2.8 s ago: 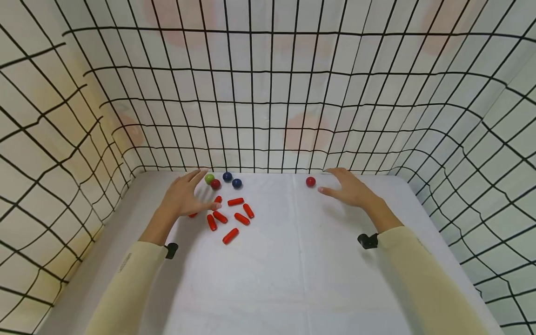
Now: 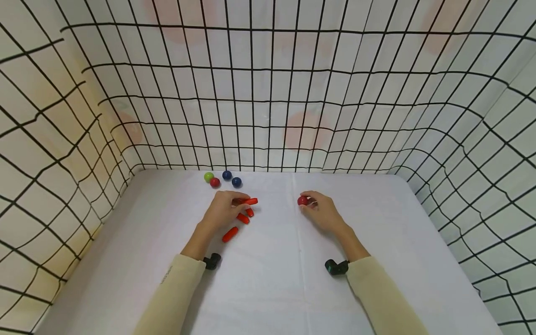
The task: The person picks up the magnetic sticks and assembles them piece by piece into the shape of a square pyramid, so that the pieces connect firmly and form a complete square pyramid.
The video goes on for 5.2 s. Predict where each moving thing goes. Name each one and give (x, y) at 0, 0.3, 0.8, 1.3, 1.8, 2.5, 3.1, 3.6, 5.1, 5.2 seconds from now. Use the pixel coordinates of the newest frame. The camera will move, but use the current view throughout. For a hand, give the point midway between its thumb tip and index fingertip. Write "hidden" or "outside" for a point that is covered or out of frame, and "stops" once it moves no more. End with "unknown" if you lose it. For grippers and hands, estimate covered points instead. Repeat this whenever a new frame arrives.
red magnetic ball: (302, 201) (297, 204) (294, 208) stops
red magnetic ball: (215, 182) (215, 182) (215, 182) (215, 182) (215, 182) (215, 182) (215, 182) (216, 183) (263, 208) (265, 209)
red magnetic stick: (250, 202) (261, 204) (274, 207) (280, 208) stops
left hand: (254, 204) (265, 205) (276, 207) (281, 208) (281, 208) (256, 193) (222, 180) (222, 183) (269, 209) (271, 209)
right hand: (305, 201) (300, 204) (295, 208) (293, 208) stops

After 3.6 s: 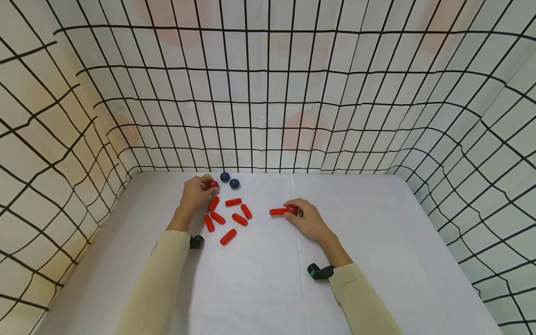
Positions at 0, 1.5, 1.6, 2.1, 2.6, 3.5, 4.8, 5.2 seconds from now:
red magnetic ball: (214, 185) (260, 210) (263, 210) (265, 212) (271, 212) (300, 241) (291, 241) (291, 241)
red magnetic stick: (278, 211) (279, 210) (279, 210) (278, 212) (282, 214) (296, 227) (290, 226) (289, 227)
red magnetic stick: (246, 211) hidden hidden hidden hidden (251, 209) (275, 213) (274, 214)
left hand: (220, 185) (267, 210) (269, 211) (271, 212) (270, 210) (253, 207) (276, 213) (276, 213)

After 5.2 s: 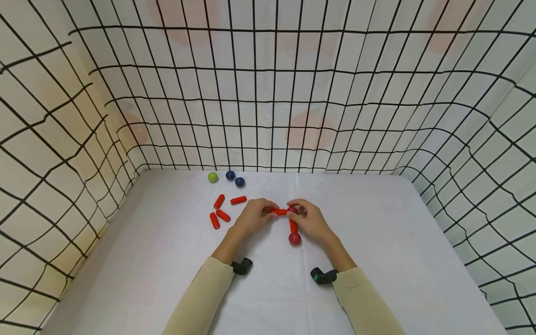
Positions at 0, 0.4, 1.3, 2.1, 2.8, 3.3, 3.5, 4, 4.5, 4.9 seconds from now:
green magnetic ball: (213, 177) (213, 177) (213, 177) (213, 177) (211, 185) (230, 194) (240, 199) (259, 209) (269, 213) (269, 212)
left hand: (281, 212) (282, 213) (247, 191) (223, 177) (218, 183) (238, 193) (247, 199) (266, 209) (275, 213) (275, 213)

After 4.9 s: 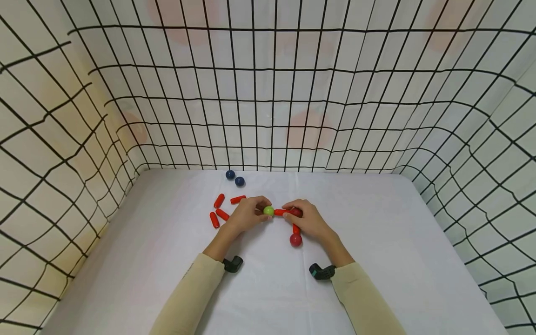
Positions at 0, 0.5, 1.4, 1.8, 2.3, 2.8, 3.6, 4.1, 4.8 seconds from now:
red magnetic ball: (296, 213) (305, 218) (305, 237) (303, 238) (300, 238) stops
red magnetic ball: (296, 240) (289, 245) (277, 245) (272, 239) (269, 238) stops
green magnetic ball: (269, 211) (279, 210) (294, 212) stops
red magnetic stick: (296, 228) (296, 233) (291, 241) (287, 239) (285, 237) stops
red magnetic stick: (281, 212) (289, 214) (299, 223) (300, 227) stops
red magnetic stick: (238, 199) (239, 200) (240, 201) (243, 199) (260, 205) (275, 210) (280, 212) stops
left hand: (275, 212) (263, 202) (245, 202) (248, 200) (263, 206) (277, 210) (281, 212) (282, 211) (251, 182)
right hand: (287, 212) (294, 216) (299, 212) (298, 213) (298, 212) (295, 212) (293, 209) (290, 212) (290, 212)

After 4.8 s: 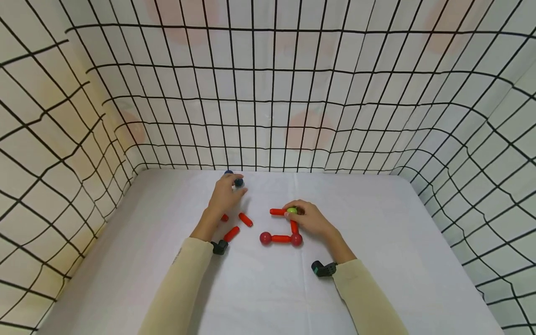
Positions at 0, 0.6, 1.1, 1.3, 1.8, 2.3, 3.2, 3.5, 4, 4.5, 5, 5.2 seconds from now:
dark blue magnetic ball: (239, 182) (237, 184) (239, 184) (239, 184) (242, 194) (258, 207) (265, 212) stops
left hand: (249, 183) (245, 185) (242, 183) (245, 184) (250, 194) (264, 208) (269, 211) (252, 204) (223, 195) (220, 198) (222, 196) (226, 197)

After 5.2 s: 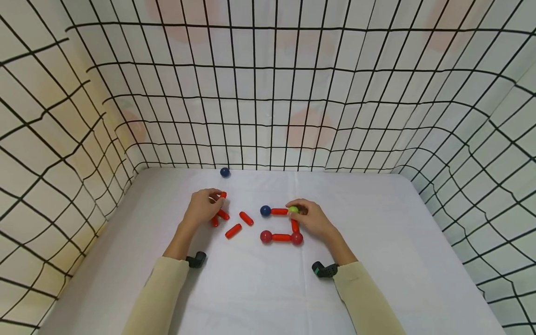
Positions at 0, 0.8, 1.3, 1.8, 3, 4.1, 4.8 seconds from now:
red magnetic stick: (219, 196) (257, 213) (265, 221) stops
red magnetic stick: (246, 218) hidden hidden hidden (247, 219) (247, 212) (263, 224)
left hand: (227, 196) (265, 215) (269, 218) (270, 220) (255, 212) (253, 212) (267, 223)
right hand: (291, 210) (290, 210) (290, 210) (291, 209) (292, 224) unknown

